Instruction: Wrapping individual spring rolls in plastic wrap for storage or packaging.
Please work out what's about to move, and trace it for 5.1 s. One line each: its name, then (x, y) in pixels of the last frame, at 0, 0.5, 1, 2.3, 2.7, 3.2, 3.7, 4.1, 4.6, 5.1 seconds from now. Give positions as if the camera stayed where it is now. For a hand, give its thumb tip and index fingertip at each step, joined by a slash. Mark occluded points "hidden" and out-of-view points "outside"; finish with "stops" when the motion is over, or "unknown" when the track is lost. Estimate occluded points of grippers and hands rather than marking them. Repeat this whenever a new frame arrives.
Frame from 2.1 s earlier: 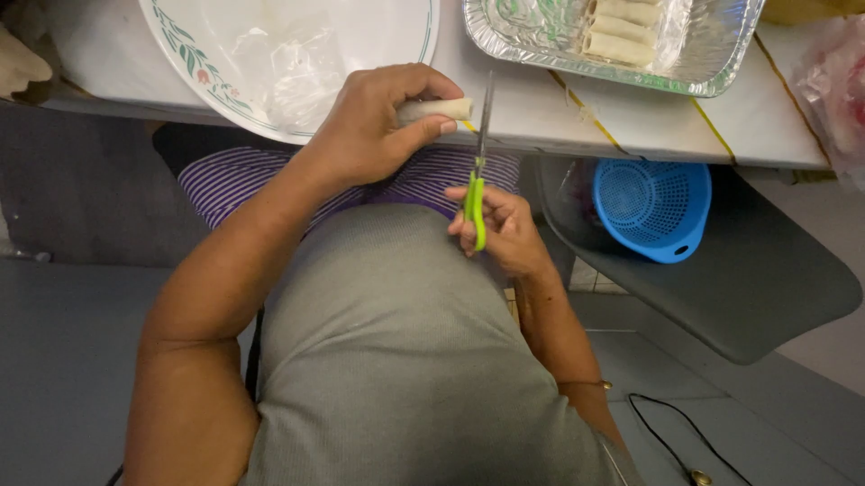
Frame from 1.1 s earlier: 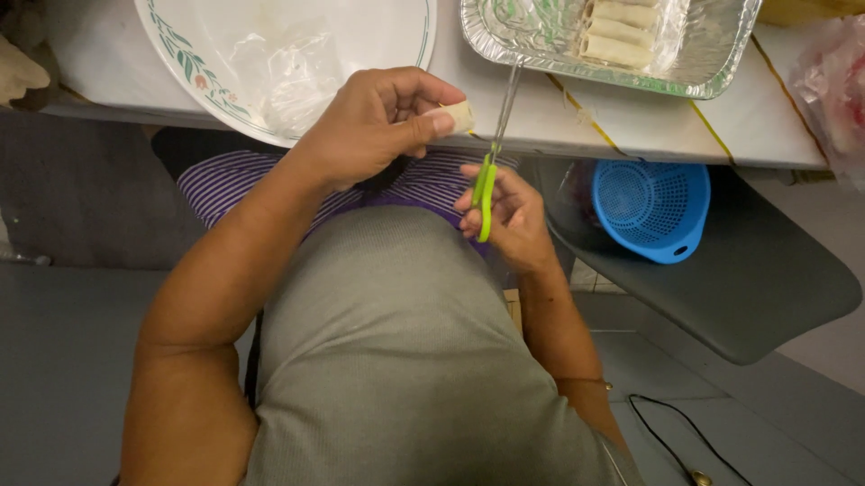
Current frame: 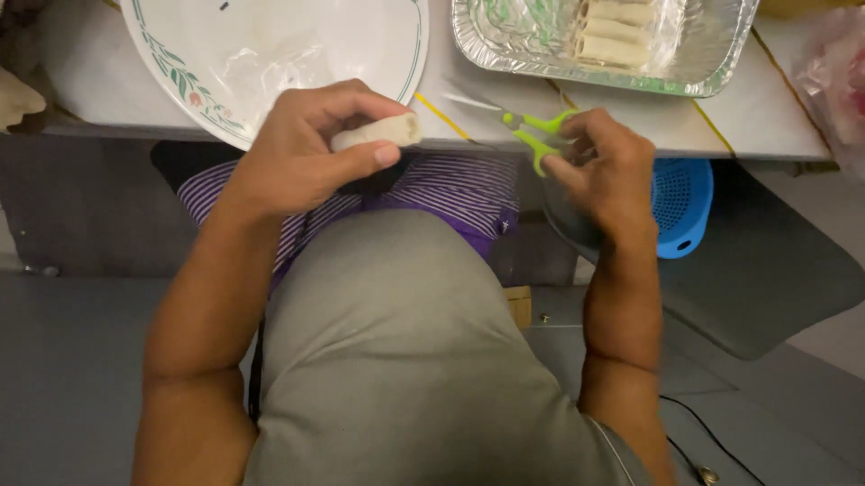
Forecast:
pale spring roll: (376, 134) (397, 141) (403, 136) (413, 144) (419, 153) (414, 148) (413, 154) stops
green-handled scissors: (512, 120) (514, 98) stops
left hand: (399, 149)/(406, 118) (418, 161)/(426, 125) (425, 152)/(433, 122) (432, 151)/(442, 137) (428, 157)/(424, 140) (430, 166)/(429, 132) (429, 175)/(430, 146) (429, 176)/(430, 134) (424, 175)/(427, 146) (429, 175)/(432, 149)
right hand: (549, 157)/(567, 135) (559, 132)/(558, 113) (466, 162)/(481, 130) (435, 155)/(465, 117) (423, 166)/(455, 99) (429, 165)/(469, 101) (429, 168)/(462, 107) (434, 167)/(466, 108) (428, 168)/(446, 123) (432, 162)/(455, 144)

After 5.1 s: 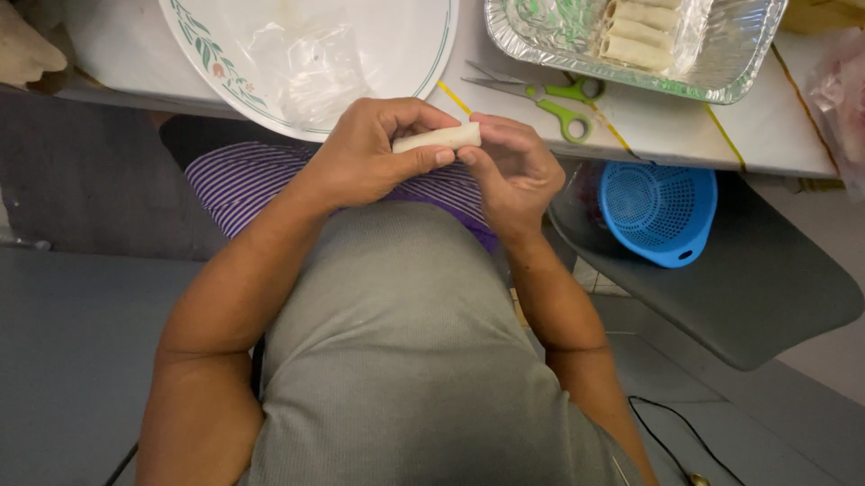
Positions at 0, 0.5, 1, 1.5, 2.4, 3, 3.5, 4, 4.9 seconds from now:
green-handled scissors: (532, 92) (532, 92) (532, 92) (532, 92) (532, 92) (532, 92) (532, 92) (532, 92) (549, 97)
right hand: (458, 147)/(483, 130) (461, 144)/(479, 132) (459, 140)/(477, 133) (461, 144)/(484, 130) (459, 141)/(477, 137) (461, 161)/(500, 98) (464, 162)/(505, 100) (500, 158)/(536, 105) (575, 148)/(588, 112)

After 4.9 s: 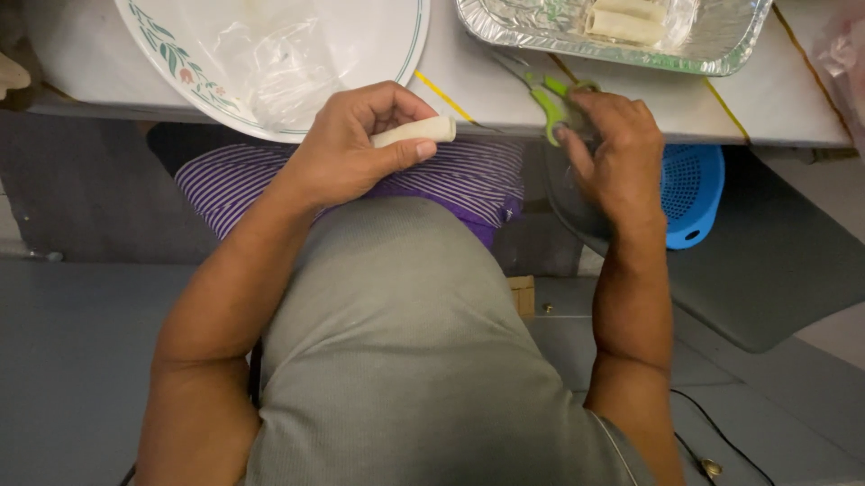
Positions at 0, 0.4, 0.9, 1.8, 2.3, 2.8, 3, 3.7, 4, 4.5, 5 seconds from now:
pale spring roll: (414, 132) (413, 133) (428, 127) (429, 124) (426, 127) (427, 128) (427, 128) (427, 128) (429, 128) (427, 130) (425, 134)
green-handled scissors: (532, 81) (528, 104) (533, 164) (476, 175) stops
left hand: (435, 147)/(436, 126) (434, 150)/(434, 127) (451, 142)/(458, 116) (450, 139)/(456, 112) (448, 140)/(455, 117) (448, 140)/(456, 118) (448, 142)/(455, 119) (449, 140)/(458, 120) (449, 140)/(458, 121) (446, 141)/(458, 123) (444, 142)/(457, 134)
right hand: (561, 133)/(571, 94) (560, 142)/(559, 105) (509, 231)/(504, 191) (472, 248)/(452, 210) (466, 249)/(450, 214) (468, 250)/(452, 216) (465, 250)/(449, 215) (465, 249)/(452, 216) (473, 249)/(451, 214) (465, 248)/(450, 215) (464, 249)/(449, 219)

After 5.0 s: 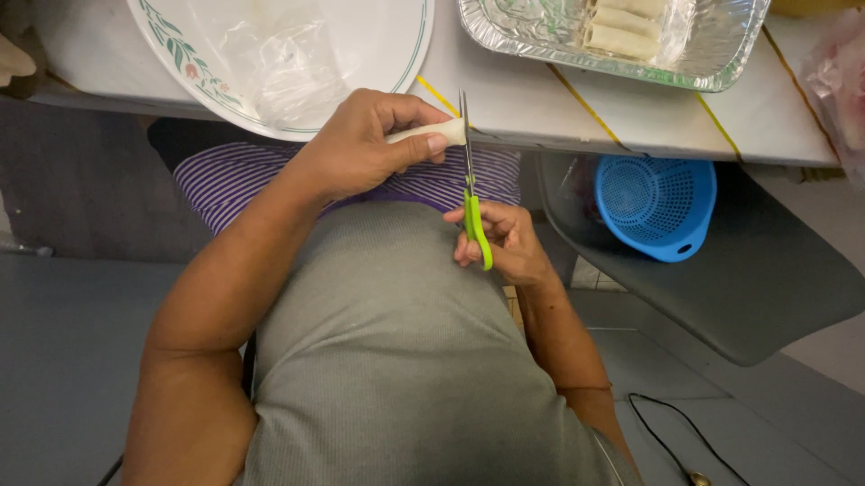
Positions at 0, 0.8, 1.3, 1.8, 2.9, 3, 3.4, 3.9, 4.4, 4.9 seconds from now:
pale spring roll: (426, 132) (434, 137) (422, 117) (434, 113) (441, 131) (438, 133) (422, 145) (431, 142) (427, 126) (432, 125)
green-handled scissors: (470, 180) (473, 177) (499, 156) (487, 170) (500, 154) (508, 148) (526, 150) (505, 165) (484, 182) (476, 181)
left hand: (444, 141)/(456, 134) (444, 141)/(454, 143) (446, 132)/(446, 100) (436, 118)/(444, 95) (460, 141)/(465, 123) (455, 141)/(461, 122) (428, 129)/(441, 126) (443, 150)/(448, 144) (443, 130)/(447, 117) (448, 126)/(461, 125)
right hand: (460, 249)/(447, 219) (464, 244)/(452, 214) (482, 226)/(466, 186) (477, 246)/(452, 201) (477, 225)/(467, 177) (476, 218)/(480, 165) (494, 211)/(513, 158) (480, 235)/(481, 186) (474, 254)/(458, 208) (469, 256)/(449, 213)

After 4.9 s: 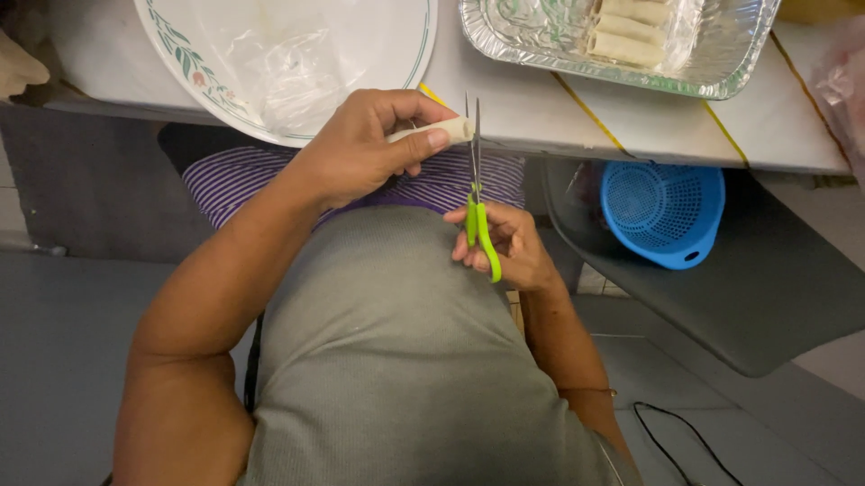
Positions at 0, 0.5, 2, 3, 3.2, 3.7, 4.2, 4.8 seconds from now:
pale spring roll: (431, 132) (424, 132) (421, 129) (422, 123) (415, 125) (409, 132) (415, 139) (423, 154)
green-handled scissors: (476, 188) (470, 186) (468, 186) (530, 125) (541, 112) (546, 106) stops
left hand: (447, 134)/(461, 133) (442, 134)/(457, 128) (439, 129)/(449, 134) (423, 125)/(443, 120) (417, 129)/(435, 119) (414, 117)/(435, 112) (419, 120)/(443, 119) (431, 139)/(451, 139)
right hand: (468, 262)/(449, 219) (460, 259)/(444, 218) (457, 253)/(443, 217) (548, 174)/(562, 136) (580, 160)/(576, 116) (581, 148)/(582, 107) (512, 145)/(521, 115) (443, 147)/(454, 126)

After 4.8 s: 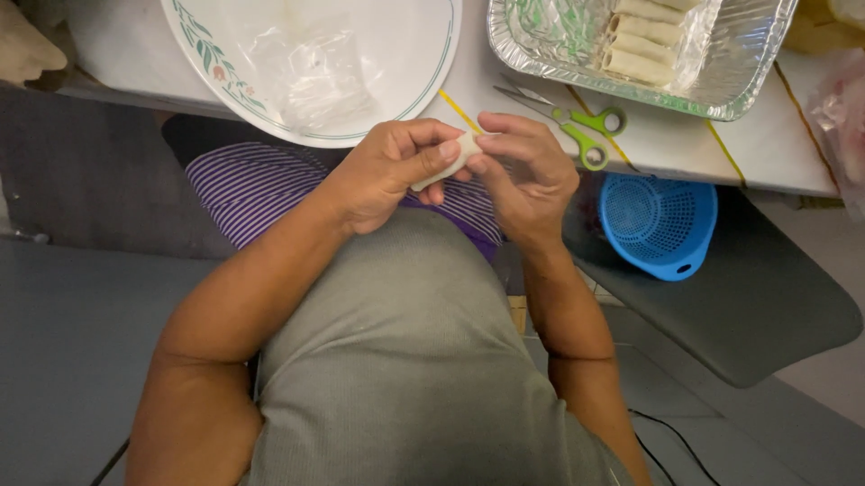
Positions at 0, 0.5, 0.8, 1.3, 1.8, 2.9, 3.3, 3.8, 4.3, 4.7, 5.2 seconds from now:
pale spring roll: (449, 161) (444, 157) (451, 154) (458, 159) (451, 159) (468, 182) (461, 184) (471, 165) (453, 163) (455, 169) (450, 170)
left hand: (459, 147)/(476, 147) (460, 146)/(473, 150) (464, 147)/(474, 146) (470, 158)/(479, 152) (465, 162)/(474, 147) (465, 227)/(484, 160) (466, 206)/(476, 170) (483, 194)/(478, 164) (474, 191)/(457, 163) (475, 194)/(466, 163) (471, 187)/(472, 156)
right hand: (470, 155)/(482, 135) (465, 148)/(475, 138) (473, 166)/(496, 132) (476, 163)/(488, 148) (473, 184)/(507, 122) (488, 186)/(482, 172) (485, 177)/(458, 166) (473, 186)/(446, 172) (489, 183)/(509, 146) (470, 176)/(489, 150) (471, 169)/(484, 154)

